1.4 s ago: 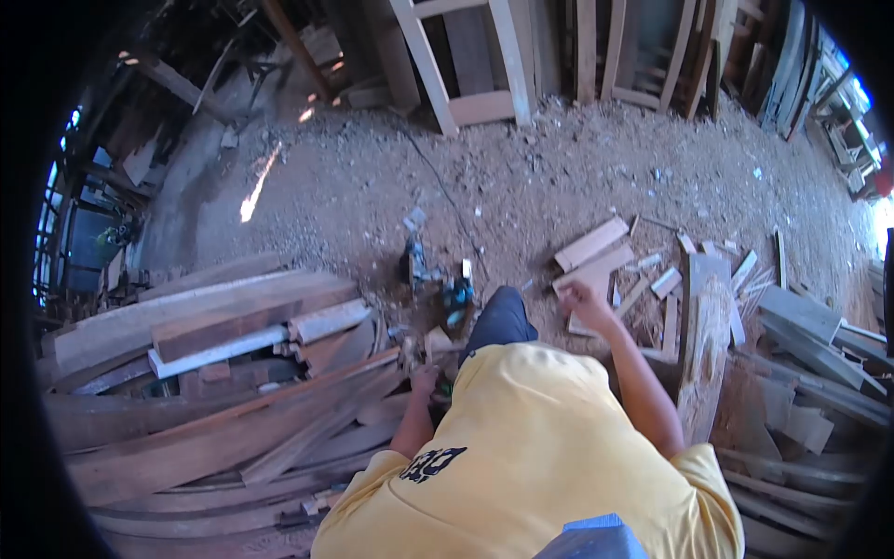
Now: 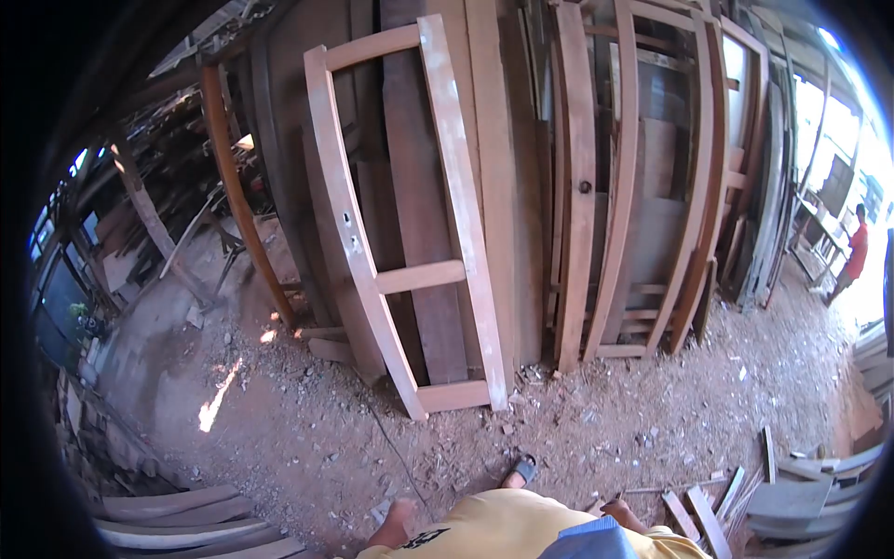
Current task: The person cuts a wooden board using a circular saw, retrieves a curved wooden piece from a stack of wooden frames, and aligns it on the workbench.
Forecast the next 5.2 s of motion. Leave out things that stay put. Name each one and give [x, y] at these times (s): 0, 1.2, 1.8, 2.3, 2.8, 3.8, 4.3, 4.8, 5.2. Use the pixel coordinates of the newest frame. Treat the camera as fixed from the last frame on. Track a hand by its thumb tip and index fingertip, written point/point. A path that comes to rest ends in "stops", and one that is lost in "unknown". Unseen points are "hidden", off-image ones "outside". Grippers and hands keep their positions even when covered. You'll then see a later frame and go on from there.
long wooden plank with knot hole and black markings: [581, 175] [584, 148] [607, 147] [646, 164] [685, 198] [708, 326] [726, 319] [712, 264] [741, 265]
long wooden plank with slotted end: [562, 175] [562, 175] [562, 175] [562, 175] [572, 171] [533, 181] [554, 183] [620, 220] [646, 193]
left hand: [413, 511]/[417, 501] [474, 355]/[472, 358] [480, 367]/[476, 376] [579, 203]/[561, 186] [593, 166]/[566, 151] [588, 185]/[550, 172] [589, 181]/[569, 172] [629, 173]/[616, 165] [641, 183]/[633, 177]
right hand: [597, 518]/[598, 512] [569, 155]/[600, 142] [588, 165]/[621, 154] [617, 185]/[654, 175] [649, 213]/[686, 206] [701, 330]/[716, 329] [710, 333]/[719, 332] [716, 276]/[720, 269] [709, 278]/[721, 274]

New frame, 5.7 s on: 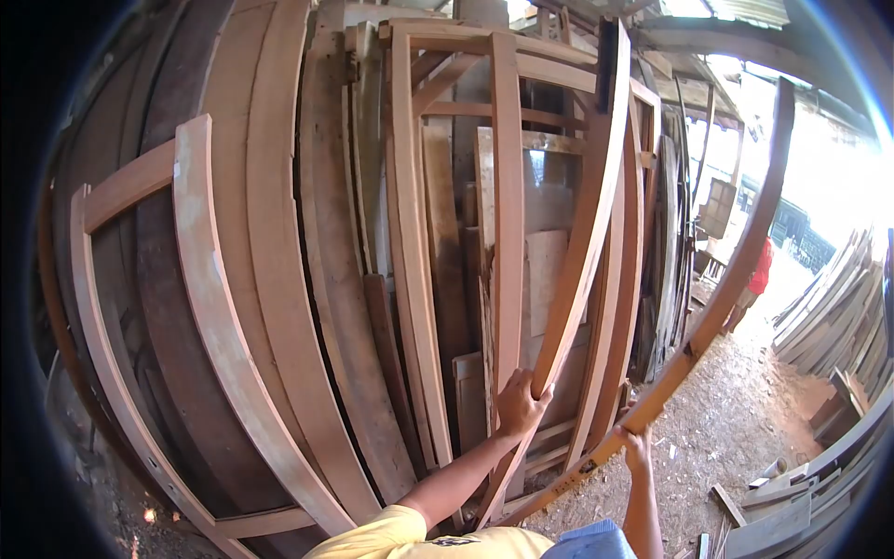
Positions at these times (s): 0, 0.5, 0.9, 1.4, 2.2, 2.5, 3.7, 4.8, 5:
long wooden plank with knot hole and black markings: [691, 352] [632, 310] [610, 285] [581, 273] [567, 289] [573, 287] hidden [631, 357] [648, 388]
long wooden plank with slotted end: [566, 314] [609, 303] [605, 284] [572, 277] [558, 295] [566, 295] [567, 297] [604, 342] [615, 364]
left hand: [550, 385]/[534, 380] [553, 374]/[545, 363] [645, 78]/[606, 40] [598, 27]/[590, 19] [565, 18]/[556, 12] [571, 93]/[569, 72] [613, 105]/[597, 83] [513, 492]/[516, 439] [532, 498]/[516, 452]
right hand: [617, 432]/[629, 407] [612, 391]/[608, 363] [582, 388]/[568, 360] [558, 385]/[547, 358] stops

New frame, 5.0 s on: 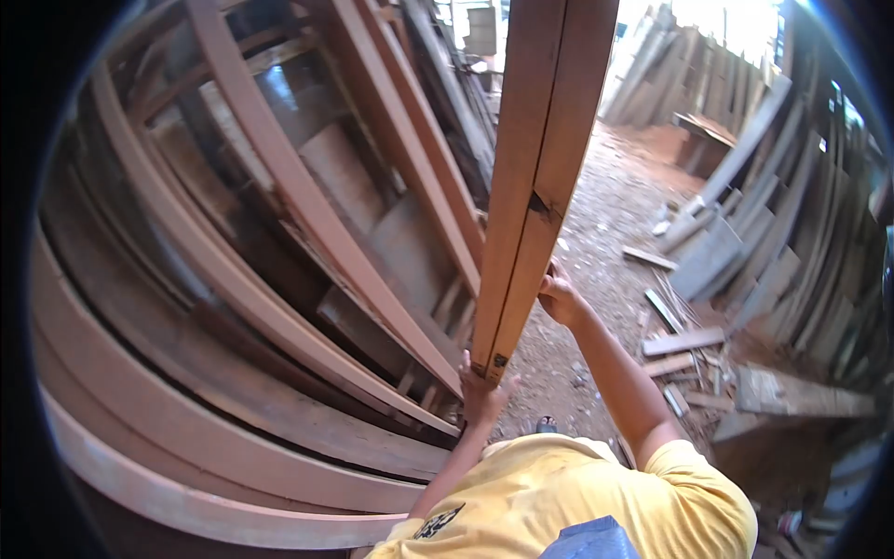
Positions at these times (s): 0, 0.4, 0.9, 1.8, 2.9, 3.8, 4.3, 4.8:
long wooden plank with knot hole and black markings: [549, 210] [595, 253] [765, 394] [801, 439] [837, 437] [808, 401] [801, 399] [811, 399]
long wooden plank with slotted end: [511, 207] [565, 235] [761, 360] [803, 423] [840, 429] [808, 395] [801, 391] [812, 389]
left hand: [518, 378]/[466, 353] [524, 387]/[496, 369] [637, 449]/[627, 426] [707, 451]/[706, 439] [814, 431]/[814, 420] [806, 401]/[806, 391] [808, 401]/[809, 386] [817, 408]/[820, 381]
right hand: [542, 283]/[514, 251] [586, 314]/[561, 287] [746, 429]/[731, 399] [802, 451]/[786, 438] [840, 424]/[847, 429] [831, 391]/[839, 379] [821, 397]/[815, 388] [819, 394]/[817, 392]

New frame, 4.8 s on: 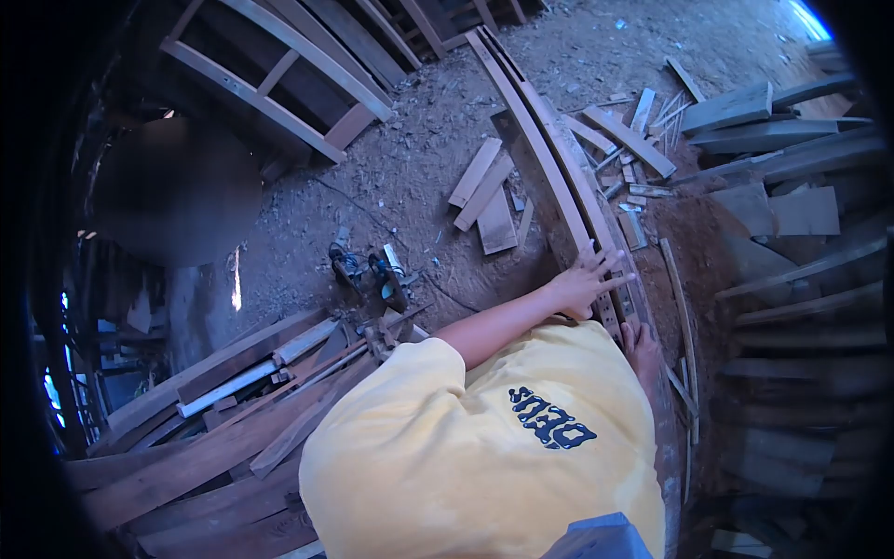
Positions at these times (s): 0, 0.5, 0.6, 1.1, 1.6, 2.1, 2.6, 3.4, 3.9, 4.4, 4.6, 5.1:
long wooden plank with knot hole and black markings: [595, 279] [602, 295] [602, 299] [590, 280] [568, 216] [566, 216] [560, 195] [557, 195] [557, 190] [564, 203] [571, 223] [590, 265]
long wooden plank with slotted end: [616, 274] [627, 290] [627, 294] [614, 275] [592, 210] [590, 212] [583, 193] [578, 193] [576, 189] [585, 202] [593, 219] [621, 259]
left hand: [583, 311]/[634, 279] [524, 306]/[540, 258] [507, 299]/[512, 251] [518, 154]/[515, 122] [523, 110]/[538, 101] [532, 106]/[535, 101] [509, 81]/[524, 84] [508, 76]/[521, 77] [509, 72]/[518, 76] [503, 84]/[519, 78] [550, 136]/[560, 123] [605, 255]/[616, 223]
right hand: [625, 326]/[637, 332] [642, 370]/[652, 375] [645, 381]/[652, 384] [645, 388]/[650, 390] [644, 384]/[651, 385] [646, 394]/[653, 392] [645, 383]/[652, 384] [646, 393]/[653, 393] [646, 392]/[652, 395] [646, 395]/[651, 394] [640, 388]/[649, 391] [641, 377]/[656, 377]

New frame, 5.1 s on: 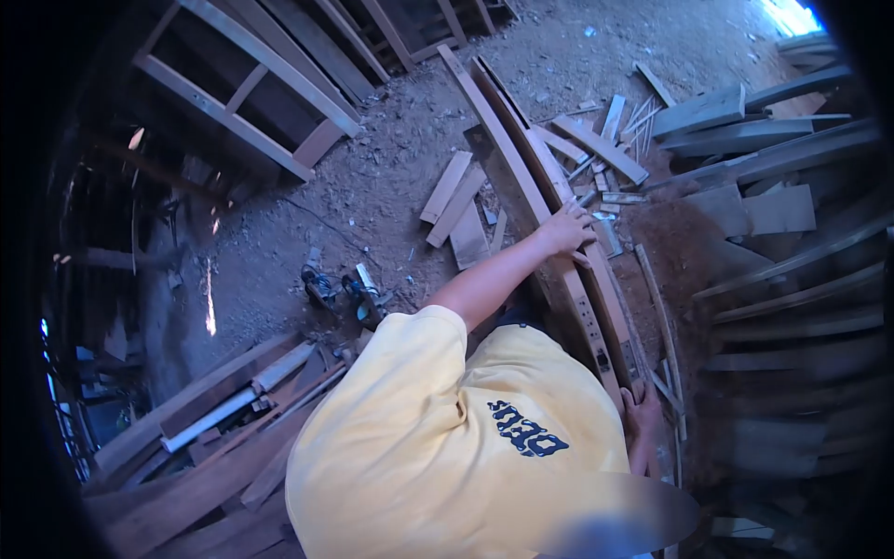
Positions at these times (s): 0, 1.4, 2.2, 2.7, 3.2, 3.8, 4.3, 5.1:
long wooden plank with knot hole and black markings: [571, 279] [593, 325] [587, 333] [572, 301] [558, 276] [558, 257] [559, 259] [556, 247]
long wooden plank with slotted end: [602, 273] [615, 319] [610, 339] [596, 299] [583, 275] [591, 256] [591, 259] [577, 244]
left hand: [586, 270]/[596, 236] [580, 322]/[608, 313] [614, 356]/[611, 322] [585, 283]/[598, 257] [566, 227]/[572, 210] [572, 227]/[586, 203] [569, 227]/[581, 203] [509, 110]/[511, 104]
right hand: [629, 386]/[643, 384] [631, 454]/[646, 448] [636, 457]/[639, 455] [632, 458]/[634, 458] [621, 403]/[646, 409] [616, 364]/[630, 379] [610, 366]/[629, 373] [610, 364]/[625, 374]

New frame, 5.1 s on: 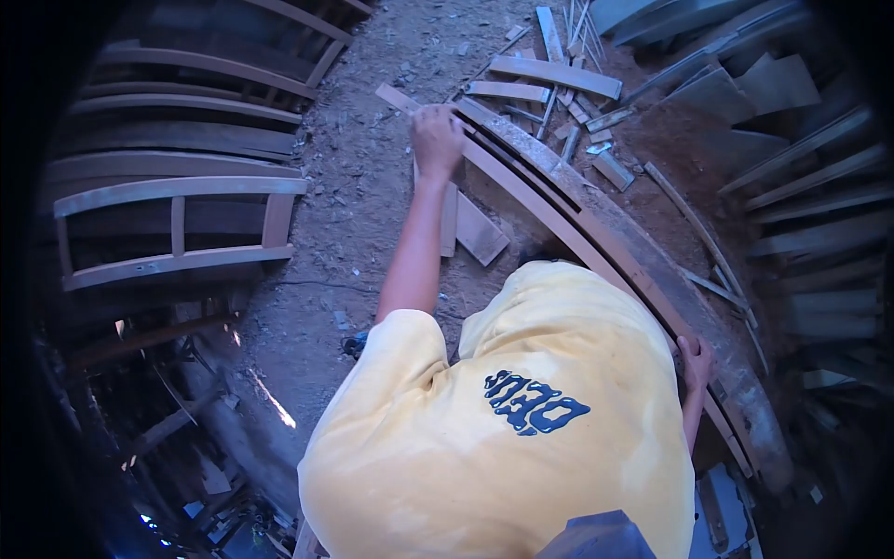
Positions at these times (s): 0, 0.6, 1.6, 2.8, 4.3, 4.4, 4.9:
long wooden plank with knot hole and black markings: [594, 261] [575, 257] [569, 270] [605, 244] [600, 285] [610, 286] [610, 286]
long wooden plank with slotted end: [615, 249] [595, 246] [599, 272] [647, 219] [608, 270] [621, 274] [621, 274]
left hand: [461, 122]/[459, 112] [436, 113]/[447, 110] [409, 140]/[395, 142] [426, 149]/[420, 151] [430, 151]/[416, 152] [440, 167]/[422, 164] [554, 276]/[541, 252]
right hand: [680, 339]/[696, 336] [678, 342]/[694, 337] [677, 329]/[688, 325] [538, 228]/[547, 176] [600, 249]/[624, 203] [642, 278]/[668, 243] [678, 410]/[697, 407]

